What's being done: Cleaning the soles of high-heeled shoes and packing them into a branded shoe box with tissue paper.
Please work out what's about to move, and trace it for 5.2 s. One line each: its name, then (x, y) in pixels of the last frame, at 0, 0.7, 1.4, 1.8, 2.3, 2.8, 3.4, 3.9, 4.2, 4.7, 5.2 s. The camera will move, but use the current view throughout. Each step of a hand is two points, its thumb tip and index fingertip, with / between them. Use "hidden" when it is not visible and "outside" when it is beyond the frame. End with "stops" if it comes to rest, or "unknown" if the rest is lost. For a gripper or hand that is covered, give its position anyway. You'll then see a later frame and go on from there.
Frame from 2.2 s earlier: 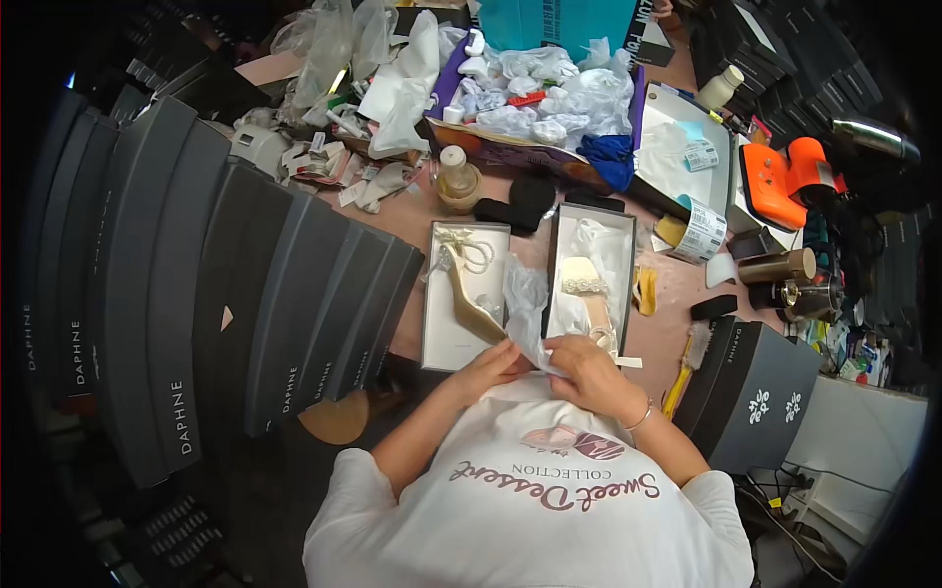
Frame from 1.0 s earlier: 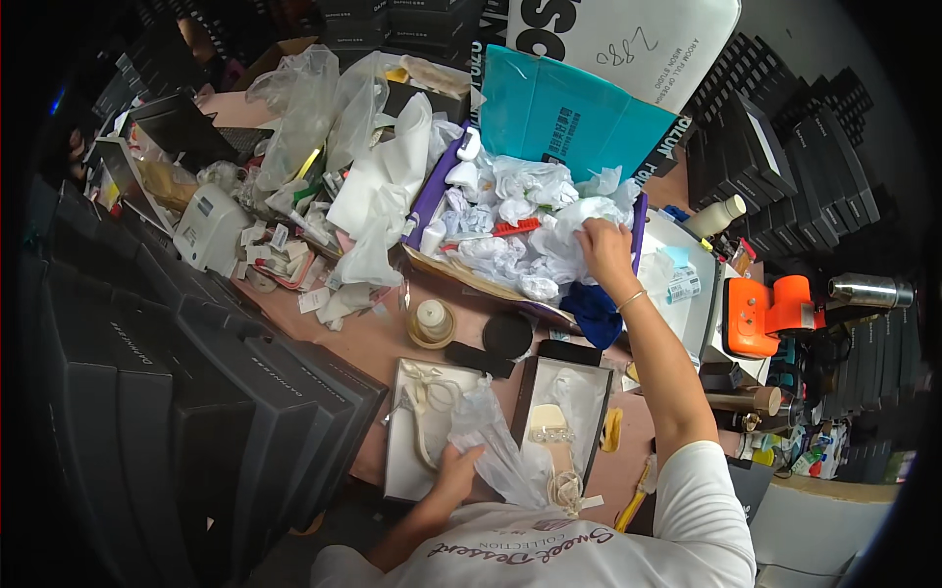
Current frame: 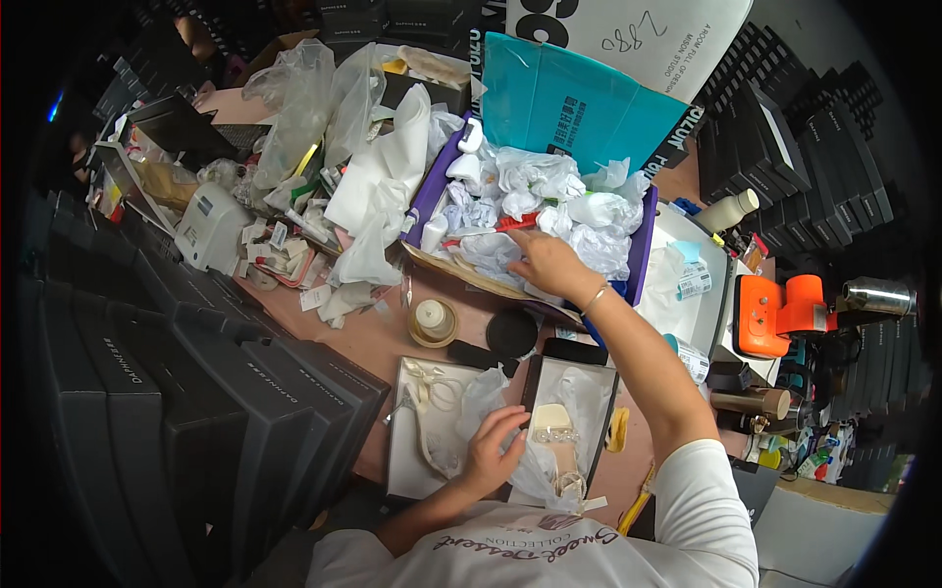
translucent white tissue sheet: (515, 445) (518, 458) (518, 458) (518, 458) (518, 458) (518, 458) (518, 458) (518, 458) (518, 458) (526, 464) (533, 484)
crumpled white tissue paper: (554, 269) (555, 268) (538, 262) (500, 343) (475, 408) (474, 401) (500, 356) (498, 398) (480, 386) (486, 406) (492, 388)
left hand: (521, 434)/(524, 416) (534, 298)/(534, 264) (533, 259)/(546, 251) (467, 322)/(483, 307) (366, 348)/(383, 333) (485, 453)/(511, 421) (493, 399)/(496, 400) (502, 437)/(509, 428) (494, 431)/(494, 420) (510, 472)/(514, 461) (485, 392)/(465, 369)
right hand: (518, 263)/(521, 247) (573, 265)/(570, 246) (555, 283)/(564, 257) (563, 389)/(585, 360) (544, 469)/(546, 437) (503, 476)/(509, 459) (495, 537)/(516, 536) (514, 231)/(549, 171) (500, 358)/(525, 299) (545, 453)/(546, 442) (548, 504)/(553, 489)

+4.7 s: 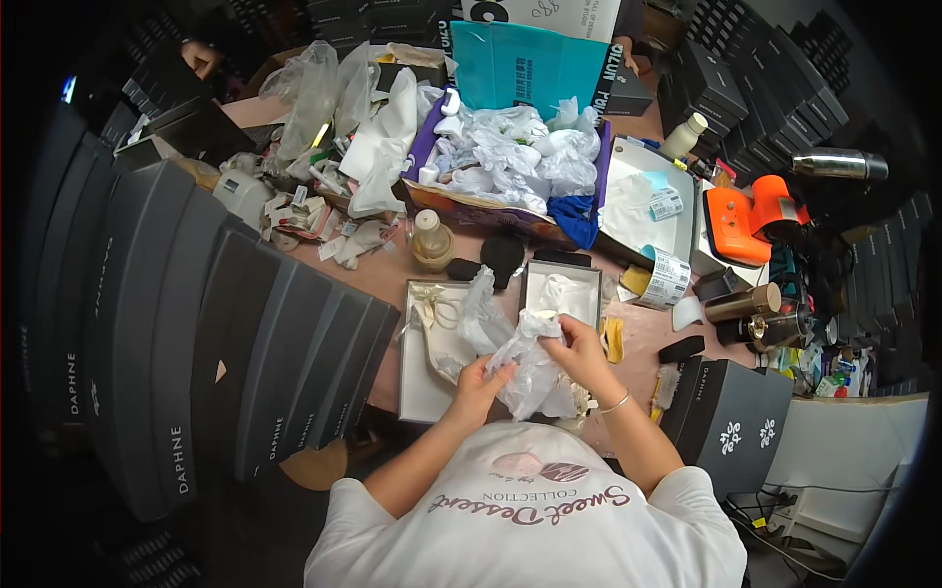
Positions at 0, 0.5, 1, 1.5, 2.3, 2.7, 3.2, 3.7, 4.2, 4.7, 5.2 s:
translucent white tissue sheet: (527, 367) (537, 391) (532, 347) (538, 359) (569, 428) (544, 354) (533, 354) (521, 383) (517, 384) (511, 391) (503, 387)
crumpled white tissue paper: (483, 312) (489, 305) (516, 285) hidden hidden hidden hidden hidden hidden hidden hidden
left hand: (510, 367)/(513, 359) (482, 305)/(462, 285) (498, 302)/(511, 290) (517, 339)/(517, 320) (528, 370)/(557, 360) (519, 366)/(531, 355) (501, 387)/(507, 366) (481, 347)/(525, 338) (505, 360)/(516, 352) (505, 383)/(520, 353) (507, 382)/(513, 365)
right hand: (539, 342)/(539, 334) (547, 388)/(550, 372) (539, 329)/(535, 310) (580, 324)/(584, 308) (569, 397)/(554, 337) (573, 353)/(563, 340) (571, 349)/(564, 339) (557, 362)/(559, 358) (562, 397)/(535, 369) (539, 404)/(538, 356) (535, 388)/(533, 360)

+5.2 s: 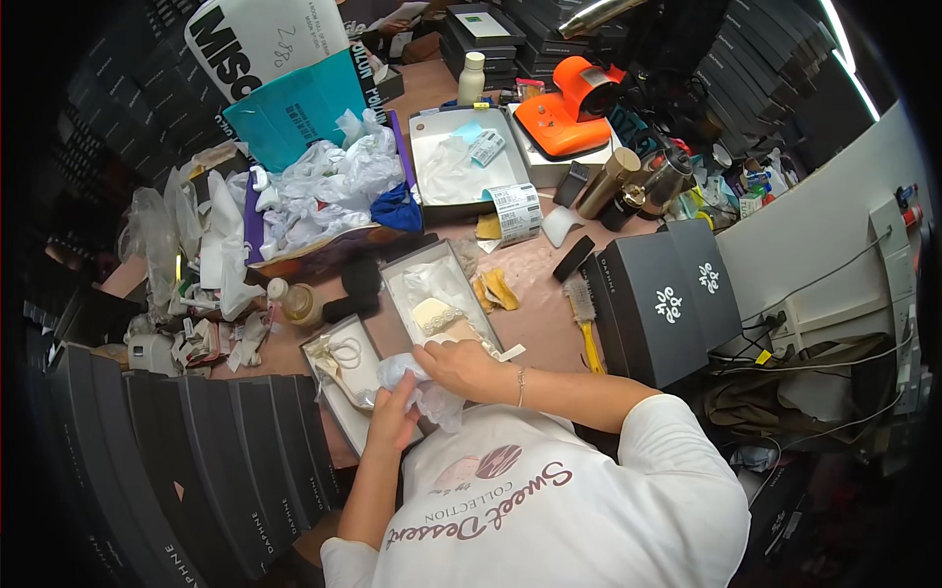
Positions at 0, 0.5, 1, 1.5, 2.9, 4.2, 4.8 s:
translucent white tissue sheet: (421, 388) (418, 398) (413, 389) (438, 387) (523, 400) (457, 432) (448, 424)
cream high-heeled sandal: (447, 326) (447, 326) (447, 326) (447, 326) (465, 344) (446, 388) (434, 389)
left hand: (413, 382)/(413, 365) (399, 385)/(400, 355) (404, 389)/(410, 366) (413, 401)/(417, 379) (470, 351)/(480, 337) (435, 362)/(457, 361) (417, 368)/(445, 370)
right hand: (441, 373)/(423, 350) (480, 386)/(462, 367) (443, 374)/(420, 353) (444, 383)/(430, 360) (522, 415)/(516, 398) (460, 461)/(453, 421) (453, 449)/(443, 410)

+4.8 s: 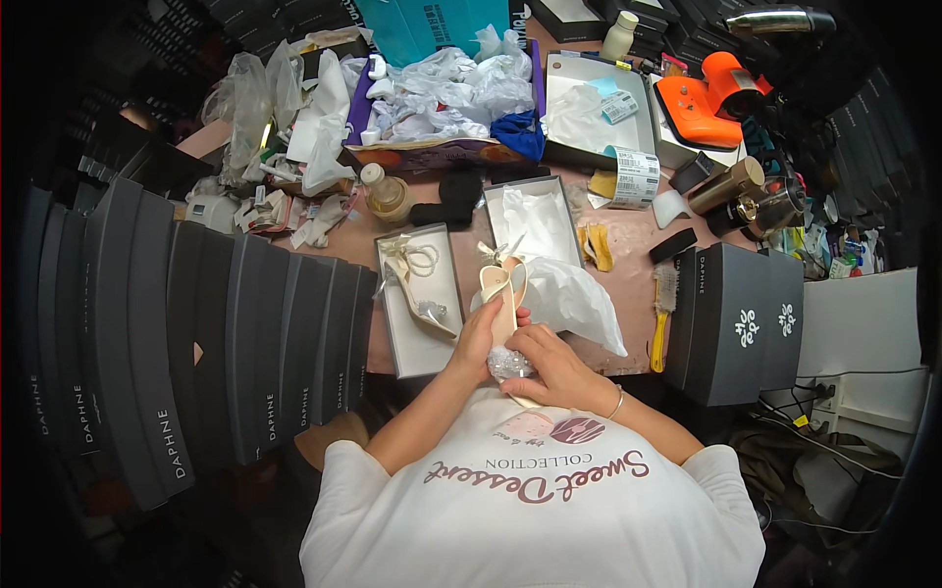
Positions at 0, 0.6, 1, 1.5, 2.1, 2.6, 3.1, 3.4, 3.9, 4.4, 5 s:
translucent white tissue sheet: (509, 363) (507, 357) (479, 357) hidden hidden hidden hidden hidden hidden hidden hidden
cream high-heeled sandal: (503, 323) (493, 322) (522, 355) (656, 318) (630, 351) (605, 346) (592, 338) (622, 303) (613, 291) hidden hidden
white shoe dust bag: (568, 298) (568, 298) (568, 298) (521, 213) (547, 276) (583, 264) (609, 258) (619, 271) (604, 293) (632, 304) (625, 240)
white shoe dust bag: (530, 220) (530, 220) (530, 220) (530, 220) (530, 220) (530, 220) (530, 220) (530, 220) (530, 220) (530, 220) (567, 256)
left hand: (493, 297)/(519, 308) (478, 292)/(510, 300) (496, 309)/(509, 295) (454, 177)/(450, 164) (542, 244)/(541, 228) (530, 316)/(543, 282) (554, 311)/(573, 288) (579, 377)/(611, 366) (584, 265)/(598, 250) (600, 290)/(614, 256) (542, 303)/(553, 287)
right hand: (504, 391)/(509, 347) (521, 377)/(519, 329) (560, 365)/(533, 324) (670, 343)/(641, 325) (687, 391)/(623, 354) (615, 348)/(599, 317) (603, 319)/(587, 307) (642, 292)/(618, 275) (628, 351)/(642, 296) (671, 287)/(664, 277) (576, 278)/(567, 271)

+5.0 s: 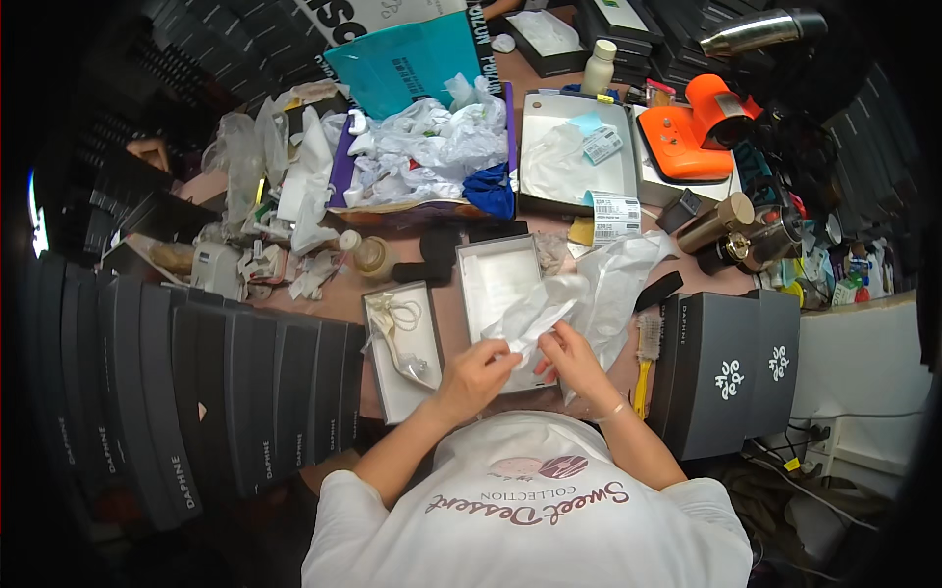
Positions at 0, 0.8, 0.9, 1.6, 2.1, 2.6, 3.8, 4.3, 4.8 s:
cream high-heeled sandal: (399, 341) (399, 341) (399, 341) (399, 341) (397, 346) (406, 405) (441, 379) (442, 377) (456, 376)
white shoe dust bag: (533, 319) (392, 479) (365, 491) (365, 470) (370, 482) (395, 489) (456, 455) (447, 428) (468, 429)
left hand: (506, 367)/(515, 353) (404, 467)/(415, 452) (384, 471)/(389, 460) (376, 478)/(381, 460) (364, 479)/(358, 468) (384, 435)/(390, 425) (411, 351)/(432, 353) (403, 363)/(423, 357) (420, 381)/(454, 380)
right hand: (540, 342)/(535, 332) (407, 458)/(417, 464) (395, 455)/(405, 461) (409, 440)/(417, 439) (402, 392)/(407, 354) (422, 422)/(409, 410) (491, 375)/(457, 369) (487, 395)/(479, 360) (518, 359)/(495, 357)

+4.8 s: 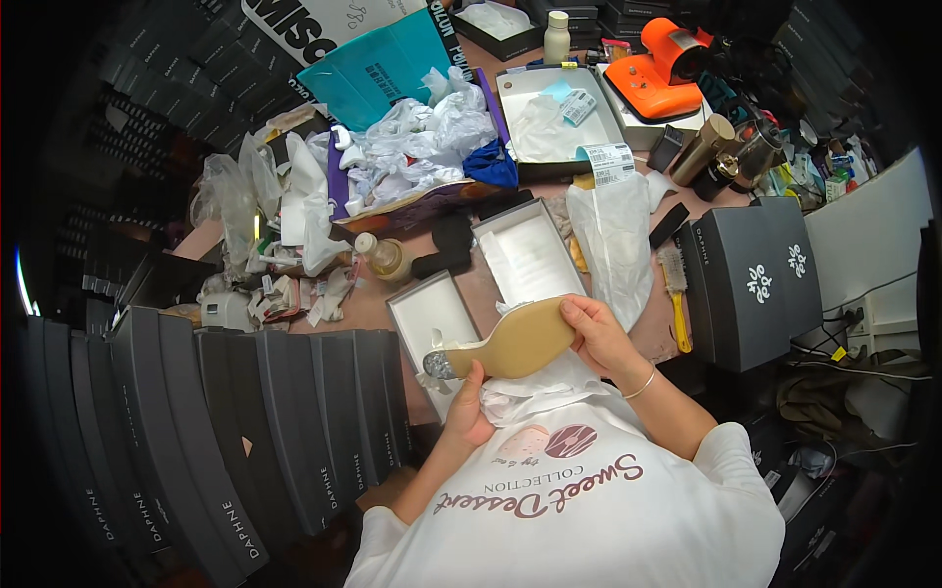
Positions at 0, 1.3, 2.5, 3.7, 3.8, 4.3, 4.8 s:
cream high-heeled sandal: (508, 345) (500, 384) (511, 376) (480, 345) stops
white shoe dust bag: (537, 390) (564, 393) (547, 365) (507, 333) stops
left hand: (473, 360)/(504, 353) (462, 338)/(519, 341) (491, 328)/(531, 316) (457, 313)/(489, 302) stops
right hand: (568, 303)/(544, 309) (511, 315)/(507, 328) (554, 271)/(553, 268) (411, 196)/(416, 195) (406, 189)/(407, 187) (401, 211)/(407, 208) (384, 192)/(389, 190)

